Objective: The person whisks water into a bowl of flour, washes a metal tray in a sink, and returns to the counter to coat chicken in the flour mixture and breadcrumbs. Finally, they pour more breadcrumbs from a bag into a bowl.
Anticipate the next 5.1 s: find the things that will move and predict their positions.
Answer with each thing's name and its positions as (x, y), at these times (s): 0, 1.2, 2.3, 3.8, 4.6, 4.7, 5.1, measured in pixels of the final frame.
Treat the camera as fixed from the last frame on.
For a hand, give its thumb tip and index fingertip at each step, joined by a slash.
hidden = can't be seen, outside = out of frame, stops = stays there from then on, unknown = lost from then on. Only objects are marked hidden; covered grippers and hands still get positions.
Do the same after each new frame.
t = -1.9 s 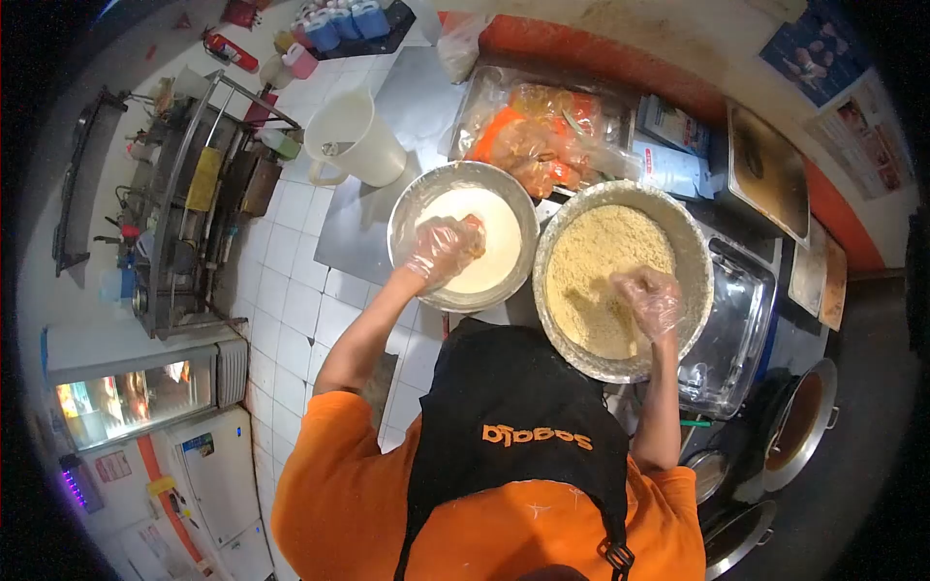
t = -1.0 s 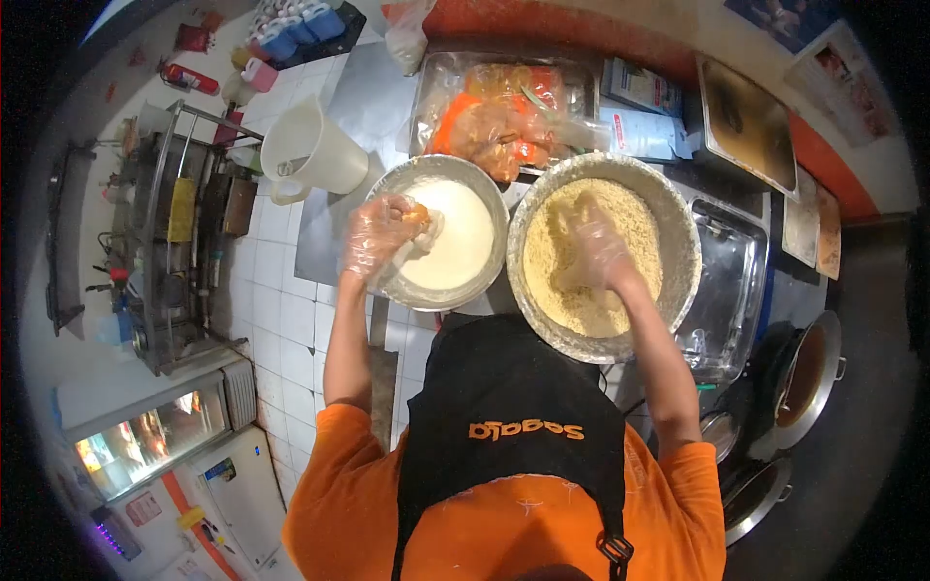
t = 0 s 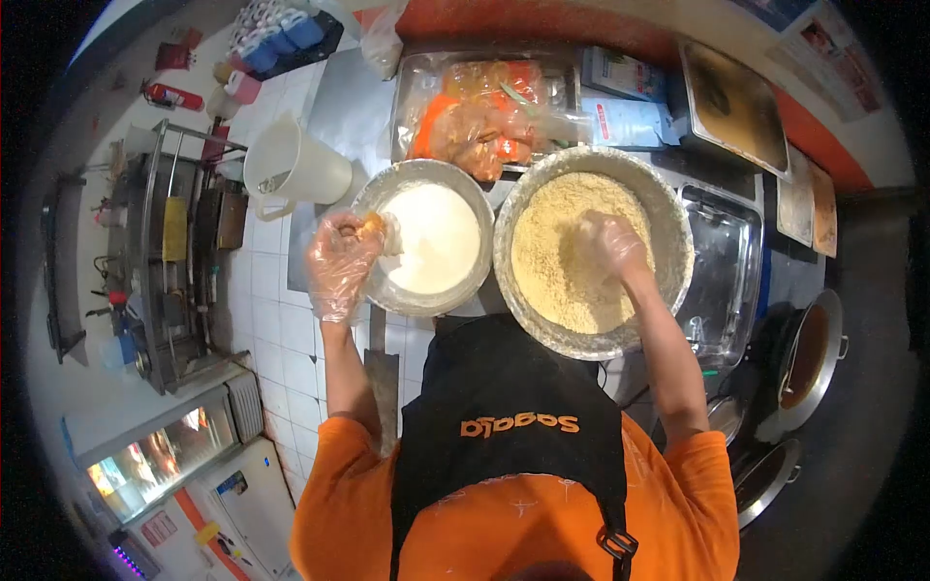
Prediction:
left hand: (379, 236)/(363, 222) (389, 229)/(372, 216) (543, 243)/(543, 227) (539, 241)/(542, 203) (552, 255)/(563, 216) (554, 259)/(569, 220) (543, 258)/(567, 221)
right hand: (584, 235)/(589, 228) (539, 267)/(539, 203) (588, 284)/(605, 274) (603, 282)/(618, 260) (588, 260)/(597, 253) (587, 251)/(596, 222) (618, 232)/(623, 241)

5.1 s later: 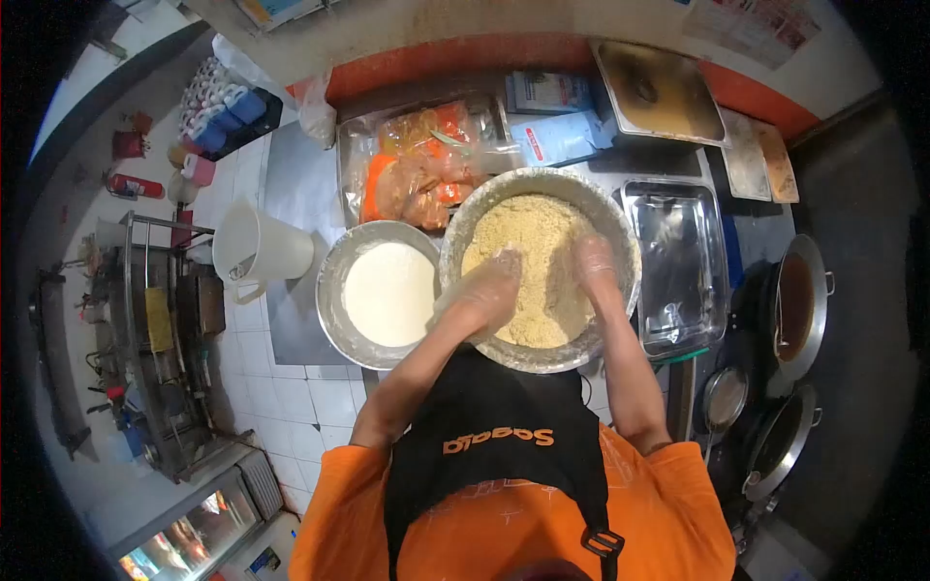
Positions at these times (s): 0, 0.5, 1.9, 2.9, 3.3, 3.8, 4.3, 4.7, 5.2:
chicken piece: hidden (537, 244) (649, 207) (660, 209) stops
left hand: (501, 289)/(515, 249) (457, 311)/(464, 262) (389, 335)/(369, 289) (345, 500)/(312, 485) (309, 553)/(289, 544) (242, 502)/(228, 493) (183, 443)/(176, 439) (117, 304)/(112, 296) (148, 164)/(148, 150)
right hand: (568, 246)/(575, 253) (562, 223)/(567, 215) (679, 206)/(679, 206) (671, 285)/(658, 265) (318, 476)/(320, 462) (253, 397)/(256, 390) (155, 308)/(158, 301) (163, 209)/(168, 201) (199, 75)/(204, 67)

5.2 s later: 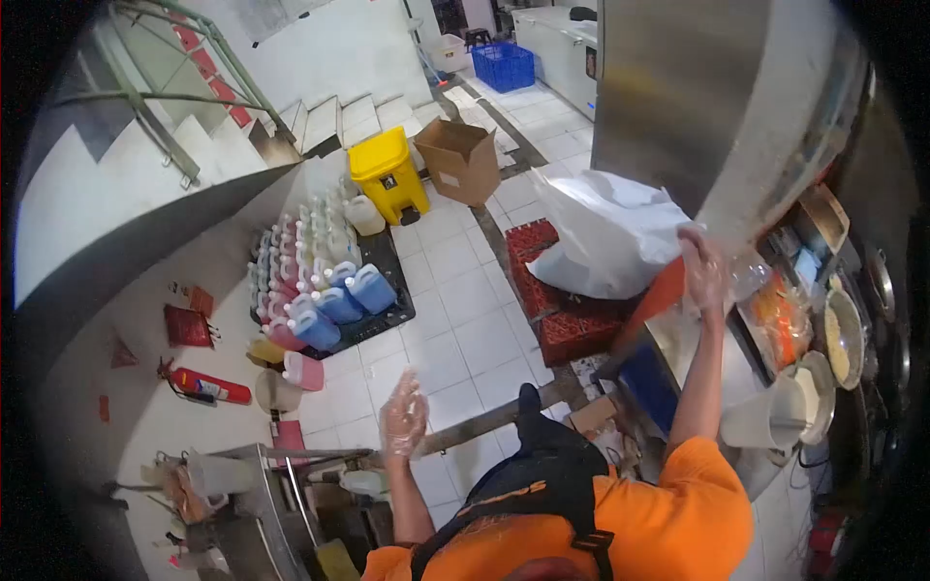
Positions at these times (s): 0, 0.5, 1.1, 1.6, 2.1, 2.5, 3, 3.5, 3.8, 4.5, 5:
blue plastic bag of breadcrumbs: hidden hidden hidden (660, 167) (628, 139) (542, 377) outside outside hidden hidden hidden
left hand: (420, 397)/(410, 372) (388, 297)/(379, 283) (413, 177)/(412, 168) (480, 136)/(489, 126) (533, 117)/(553, 106) (545, 308)/(633, 296) outside unknown
right hand: (686, 245)/(681, 233) (600, 240)/(601, 238) (636, 269)/(643, 267) (710, 152)/(722, 124) (648, 106)/(668, 114) (541, 433)/(542, 473) outside outside unknown

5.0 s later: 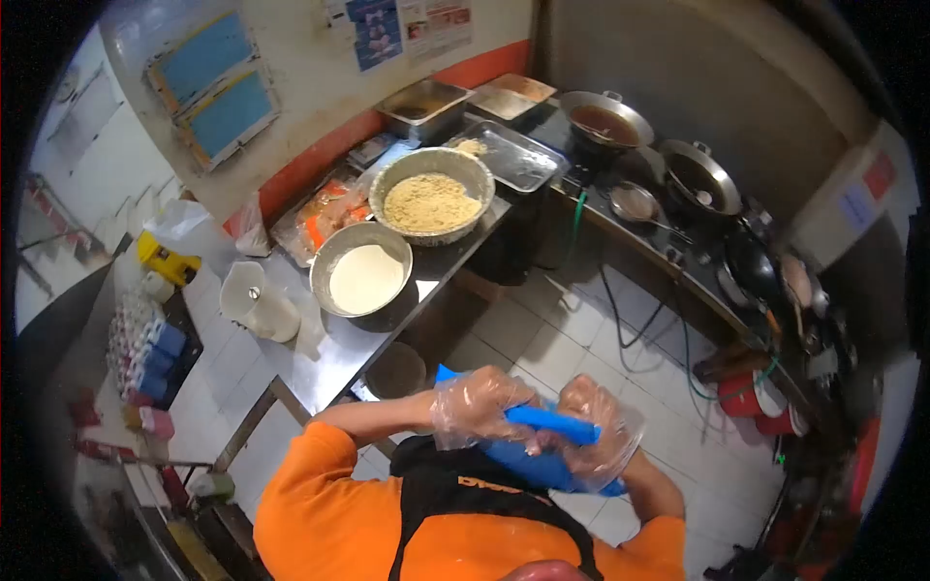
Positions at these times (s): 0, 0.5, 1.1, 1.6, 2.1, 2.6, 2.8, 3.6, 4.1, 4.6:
blue plastic bag of breadcrumbs: (526, 447) (576, 234) (459, 128) (462, 109) (452, 141) (443, 159) (441, 154) (425, 151) stops
left hand: (532, 446)/(536, 422) (571, 233)/(560, 228) (454, 158)/(437, 150) (451, 144)/(439, 130) (441, 104)/(428, 110) (436, 114)/(424, 121) (418, 110)/(395, 112) (388, 111)/(385, 127) (391, 105)/(394, 121) (374, 128)/(374, 136)
right hand: (557, 432)/(562, 423) (585, 235)/(577, 220) (532, 126)/(528, 109) (500, 97)/(492, 89) (457, 154)/(434, 161) (450, 164)/(430, 188) (450, 155)/(428, 180) (446, 152)/(417, 176) (445, 150)/(416, 173) (447, 137)/(421, 149)

